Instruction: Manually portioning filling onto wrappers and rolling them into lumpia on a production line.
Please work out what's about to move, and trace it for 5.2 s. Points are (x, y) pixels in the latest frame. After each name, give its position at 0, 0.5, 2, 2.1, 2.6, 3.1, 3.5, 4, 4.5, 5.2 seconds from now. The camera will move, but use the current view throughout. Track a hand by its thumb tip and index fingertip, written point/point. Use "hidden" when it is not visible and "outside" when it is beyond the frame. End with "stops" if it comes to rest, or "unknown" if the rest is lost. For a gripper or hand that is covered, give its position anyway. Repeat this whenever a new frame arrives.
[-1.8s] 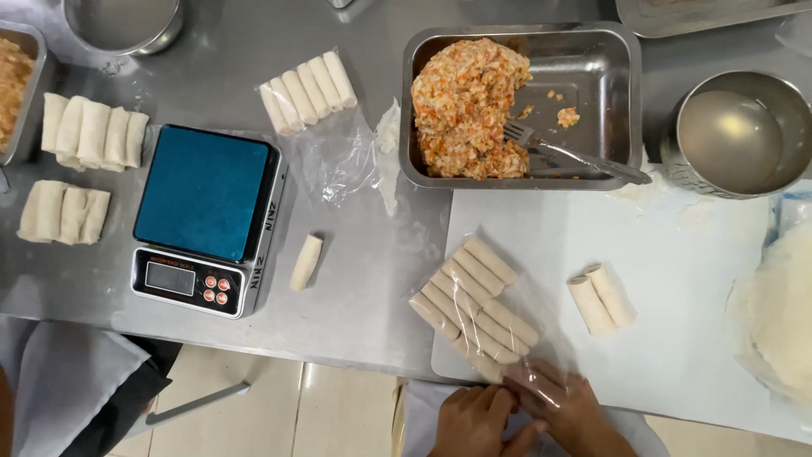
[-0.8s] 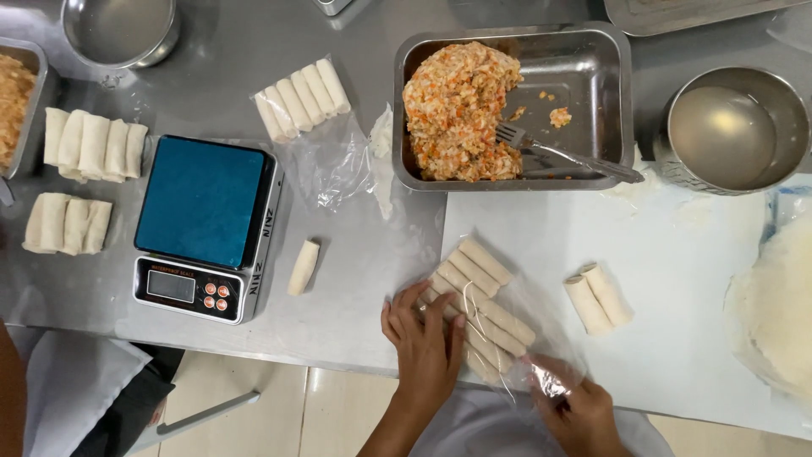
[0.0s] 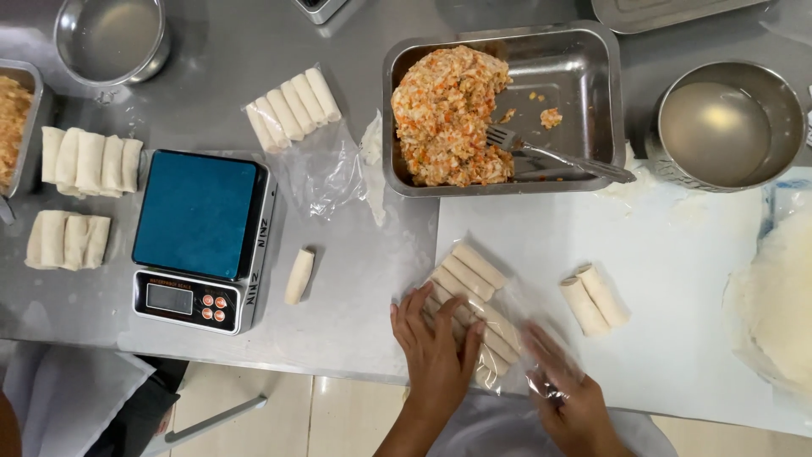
pair of rolled lumpia: (593, 300) (593, 300) (569, 333) (576, 336) (569, 342) (574, 378) (573, 367) (574, 372) (566, 372) (739, 158)
left hand: (478, 323)/(461, 299) (519, 356)/(472, 291) (567, 360)/(541, 330) (560, 358)/(547, 332) (572, 366)/(538, 295) (557, 399)/(547, 346) (521, 372)/(544, 345) (535, 359)/(549, 351) (552, 401)/(548, 346) (412, 331)/(402, 312)
right hand: (532, 380)/(525, 339) (552, 395)/(526, 346) (577, 374)/(590, 325) (582, 372)/(603, 325) (552, 396)/(590, 327) (575, 418)/(617, 360) (583, 386)/(596, 364) (581, 394)/(591, 374) (564, 404)/(571, 338) (730, 164)/(728, 154)

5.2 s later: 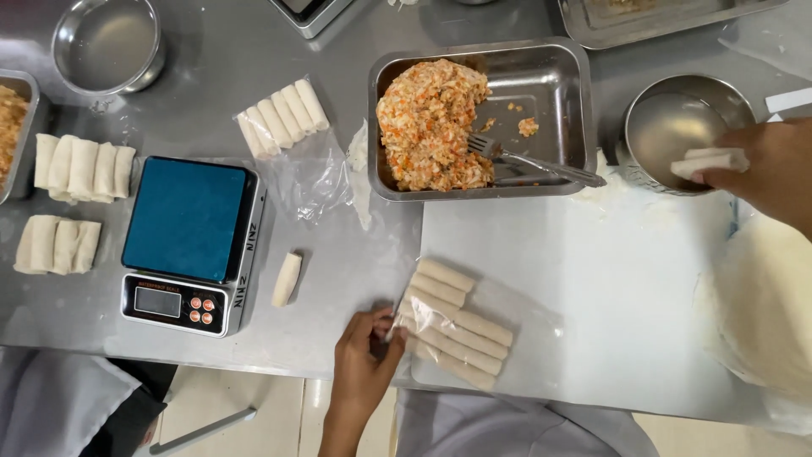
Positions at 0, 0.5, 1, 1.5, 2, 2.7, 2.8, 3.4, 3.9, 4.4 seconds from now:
large clear bag of lumpia: (457, 325) (444, 328) (456, 330) (467, 337) (472, 333) (461, 328) (465, 333) (470, 332) stops
pair of rolled lumpia: (710, 164) (625, 251) (545, 332) (507, 318) (491, 308) (489, 307) (489, 307) (493, 306) stops
left hand: (402, 331)/(392, 313) (560, 398)/(533, 340) (559, 357)/(557, 325) (546, 307)/(541, 310) (470, 338)/(469, 312) (507, 372)/(503, 289) (419, 323)/(455, 262) (453, 320)/(445, 278) (475, 331)/(486, 300) (462, 328)/(458, 294)

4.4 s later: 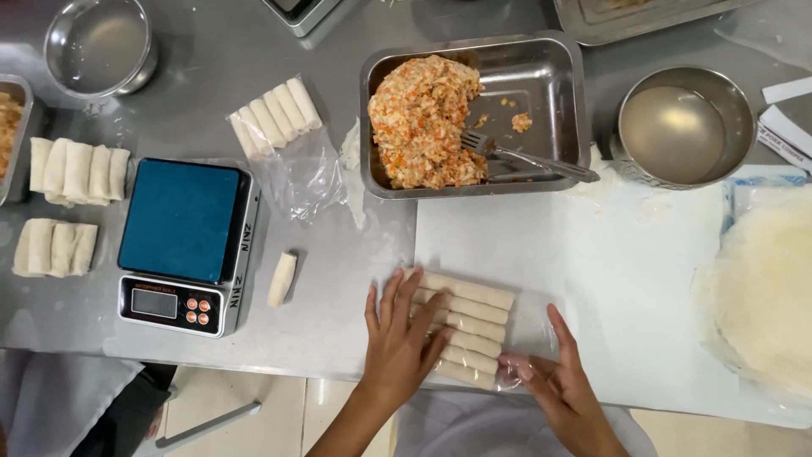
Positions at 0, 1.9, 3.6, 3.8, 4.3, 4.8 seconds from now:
large clear bag of lumpia: (463, 330) (418, 410) (305, 142) stops
small clear bag of lumpia: (280, 129) (280, 129) (327, 310) (277, 166) (286, 122) (286, 122)
left hand: (451, 326)/(446, 293) (349, 250)/(306, 213) (251, 319)/(251, 327) (206, 165)/(223, 168) (317, 235)/(299, 198) (570, 324)/(575, 294)
right hand: (524, 365)/(549, 306) (437, 388)/(444, 394) (371, 242)/(359, 214) (499, 255)/(493, 229) (708, 317)/(766, 285) outside

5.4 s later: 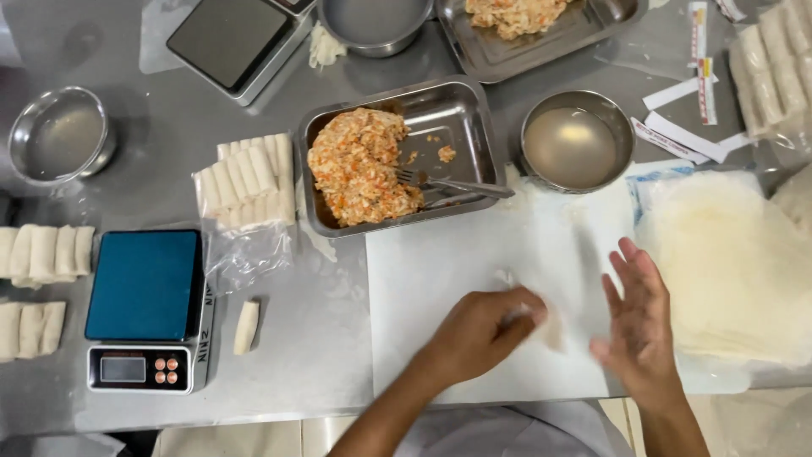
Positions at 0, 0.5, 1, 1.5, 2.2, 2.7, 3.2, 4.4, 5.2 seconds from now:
lumpia wrapper: (535, 315) (490, 365) (456, 327) (464, 336) (454, 322) (454, 322) (454, 322) (455, 322) (458, 304)
metal fork: (454, 185) (454, 185) (454, 185) (454, 185) (469, 164) (440, 160) (428, 155) (525, 353) (441, 180)
portion of orange filling: hidden hidden hidden hidden hidden hidden hidden (456, 366) (458, 338)
left hand: (533, 321)/(539, 319) (429, 333)/(427, 328) (423, 306)/(420, 291) (465, 339)/(418, 288) (467, 339)/(429, 287) (460, 337)/(431, 298) (451, 332)/(425, 297) (459, 394)/(428, 364) (424, 327)/(427, 308)
right hand: (589, 352)/(633, 256) (551, 358)/(554, 351) (542, 210)/(565, 175) (450, 307)/(435, 254) (485, 176)/(471, 175) (447, 160)/(453, 158) (432, 154)/(444, 166) (536, 352)/(564, 356) (453, 192)/(453, 188)

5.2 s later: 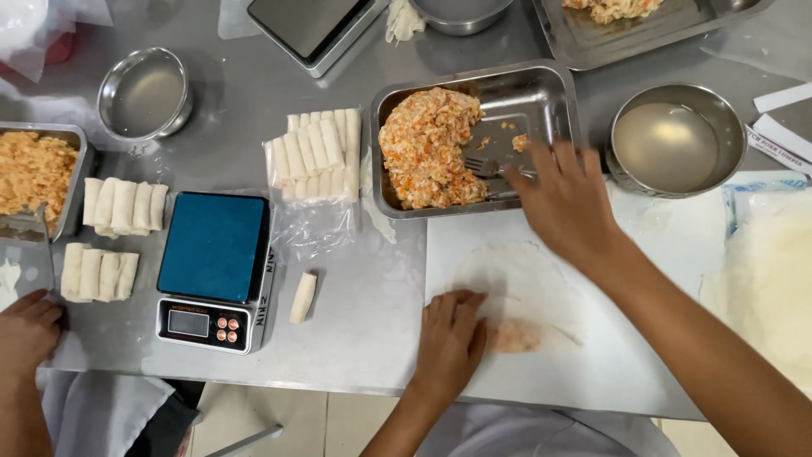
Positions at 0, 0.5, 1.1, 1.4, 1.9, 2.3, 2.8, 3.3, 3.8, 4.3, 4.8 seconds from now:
lumpia wrapper: (516, 302) (515, 307) (509, 307) (510, 304) (491, 303) (503, 298) (511, 295) (508, 293) (507, 300) (510, 294) (509, 285)
metal fork: (513, 171) (533, 171) stops
portion of orange filling: (514, 336) (512, 340) (510, 344) (515, 343) (489, 343) hidden hidden hidden hidden hidden hidden
left hand: (479, 321)/(484, 302) (485, 327)/(491, 303) (470, 354)/(481, 341) (470, 355)/(482, 338) (446, 356)/(453, 345) (509, 350)/(514, 330) (515, 351)/(519, 338) (513, 352)/(519, 338) (514, 349)/(515, 339) (533, 355)/(517, 328) (488, 321)/(499, 316)
right hand: (526, 185)/(524, 181) (519, 370)/(495, 358) (560, 370)/(541, 337) (586, 364)/(559, 334) (525, 347)/(508, 336) (528, 322)/(516, 295) (631, 206)/(678, 159) (526, 299)/(518, 248) (505, 295)/(491, 250) (518, 331)/(519, 268) (527, 332)/(513, 320)

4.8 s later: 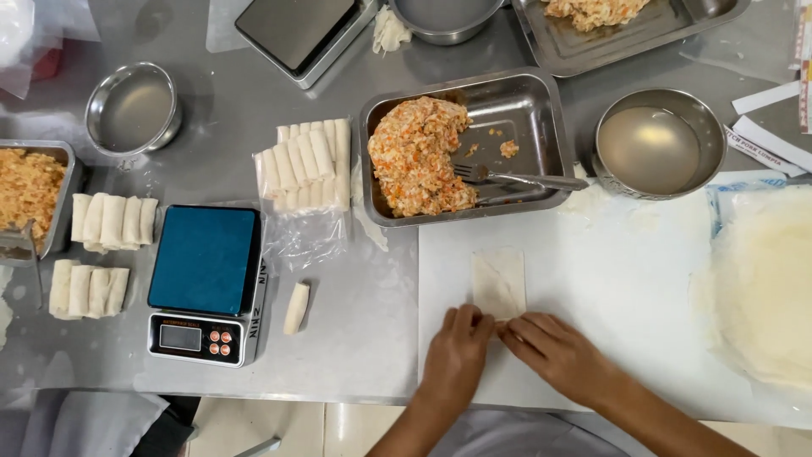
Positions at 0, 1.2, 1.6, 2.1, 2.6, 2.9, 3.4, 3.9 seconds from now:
lumpia wrapper: (499, 292) (496, 267) (489, 266) (490, 263) (437, 283) (312, 311) (302, 319) (302, 319)
stack of lumpia wrappers: (765, 286) (765, 286) (765, 286) (765, 286) (765, 286) (787, 260) (747, 314) outside
left hand: (479, 329)/(489, 323) (481, 282)/(484, 283) (470, 264)/(476, 259) (484, 266)/(484, 256) (430, 273)/(446, 263) (321, 322)/(303, 299) (671, 322)/(677, 326) (733, 302)/(734, 307)
right hand: (518, 339)/(504, 327) (511, 294)/(500, 287) (510, 267)/(502, 261) (509, 268)/(502, 255) (465, 306)/(446, 274) (669, 320)/(700, 285) (703, 370)/(697, 345) outside

